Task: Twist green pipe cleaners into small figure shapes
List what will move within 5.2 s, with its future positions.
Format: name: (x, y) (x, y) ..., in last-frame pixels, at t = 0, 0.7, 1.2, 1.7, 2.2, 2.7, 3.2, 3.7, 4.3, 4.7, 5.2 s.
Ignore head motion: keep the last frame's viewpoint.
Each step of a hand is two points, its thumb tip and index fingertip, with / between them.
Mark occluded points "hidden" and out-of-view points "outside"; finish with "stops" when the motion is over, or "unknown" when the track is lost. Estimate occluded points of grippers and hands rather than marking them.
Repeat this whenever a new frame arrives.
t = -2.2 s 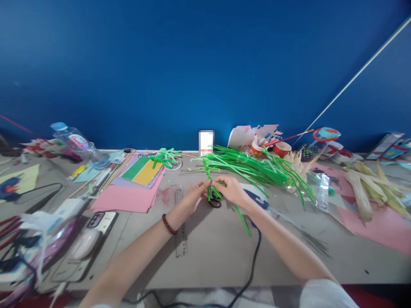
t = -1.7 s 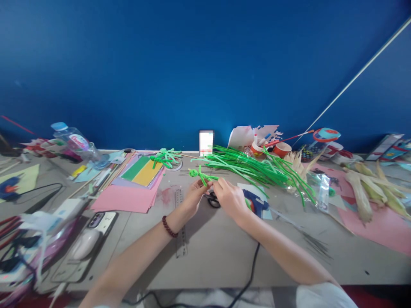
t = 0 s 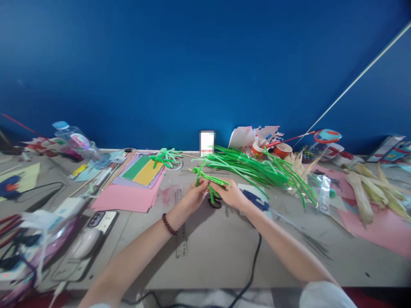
left hand: (208, 181)/(205, 185) (211, 181)/(212, 184) (211, 183)/(211, 181) (210, 183)/(210, 184) (213, 181)/(213, 185) (211, 182)/(210, 180) (211, 181)/(210, 183) (211, 181)/(207, 185) (208, 184)/(205, 185) (211, 180)/(214, 185) (212, 184)/(210, 182)

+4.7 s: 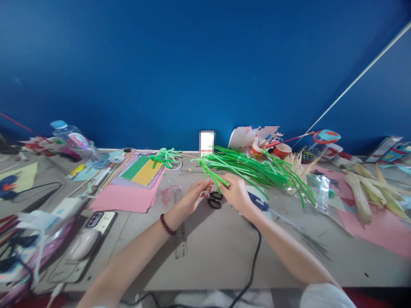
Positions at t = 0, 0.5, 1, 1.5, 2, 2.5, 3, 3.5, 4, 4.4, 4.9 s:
green pipe cleaner figure: (210, 175) (206, 178) (206, 176) (208, 176) (204, 178) (204, 182) (210, 174) (203, 176) (204, 176) (202, 177) (206, 180)
left hand: (211, 180)/(213, 185) (212, 185)/(210, 182) (210, 182)/(212, 186) (211, 181)/(211, 183) (213, 183)/(211, 184) (208, 188)/(208, 191) (212, 181)/(209, 184) (210, 181)/(208, 182) (209, 182)/(209, 183) (212, 182)/(208, 186) (210, 187)/(206, 188)
right hand: (217, 181)/(217, 186) (212, 186)/(211, 192) (211, 189)/(212, 194) (220, 183)/(219, 189) (215, 185)/(214, 190) (210, 193)/(215, 198) (217, 183)/(215, 186) (211, 184)/(211, 189) (209, 185)/(211, 191) (215, 185)/(213, 188) (212, 191)/(214, 196)

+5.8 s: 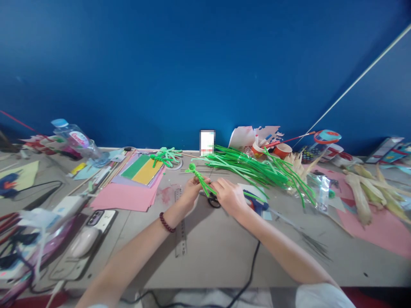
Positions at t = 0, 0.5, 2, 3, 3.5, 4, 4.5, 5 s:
left hand: (211, 182)/(207, 181) (211, 184)/(207, 185) (207, 181)/(207, 182) (208, 181)/(204, 183) (208, 187)/(208, 191) (211, 184)/(210, 184) (208, 184)/(208, 188) (209, 183)/(211, 182)

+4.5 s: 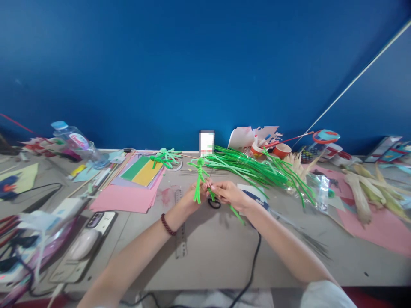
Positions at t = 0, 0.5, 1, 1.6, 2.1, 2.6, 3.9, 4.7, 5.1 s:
left hand: (208, 185)/(208, 188) (208, 183)/(210, 183) (204, 176)/(205, 181) (211, 183)/(208, 186) stops
right hand: (210, 186)/(211, 196) (209, 186)/(210, 193) (218, 179)/(219, 183) (212, 186)/(213, 191) (210, 187)/(210, 196) (213, 184)/(214, 189) (213, 185)/(213, 190) (210, 185)/(213, 192) (215, 186)/(214, 190)

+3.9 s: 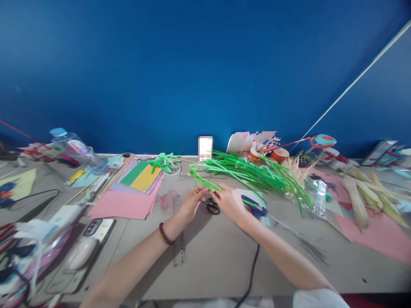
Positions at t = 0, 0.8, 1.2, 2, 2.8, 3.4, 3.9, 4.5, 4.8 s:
right hand: (212, 191)/(212, 195) (209, 192)/(212, 198) (213, 192)/(212, 196) (209, 197)/(210, 204) (208, 193)/(209, 200) (211, 189)/(213, 197) (214, 193)/(213, 197) (207, 199)/(210, 204) (208, 191)/(210, 198)

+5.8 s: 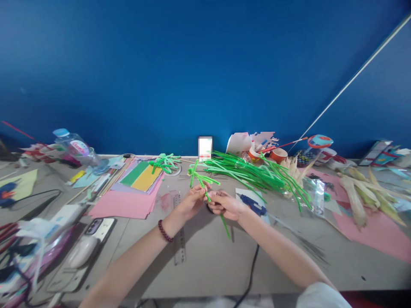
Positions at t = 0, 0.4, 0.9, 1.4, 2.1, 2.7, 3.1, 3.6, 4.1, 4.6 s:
right hand: (207, 196)/(210, 201) (211, 190)/(210, 195) (209, 189)/(210, 198) (208, 191)/(211, 199) (212, 191)/(211, 195) (208, 194)/(209, 202) (210, 187)/(210, 195) (209, 190)/(209, 197) stops

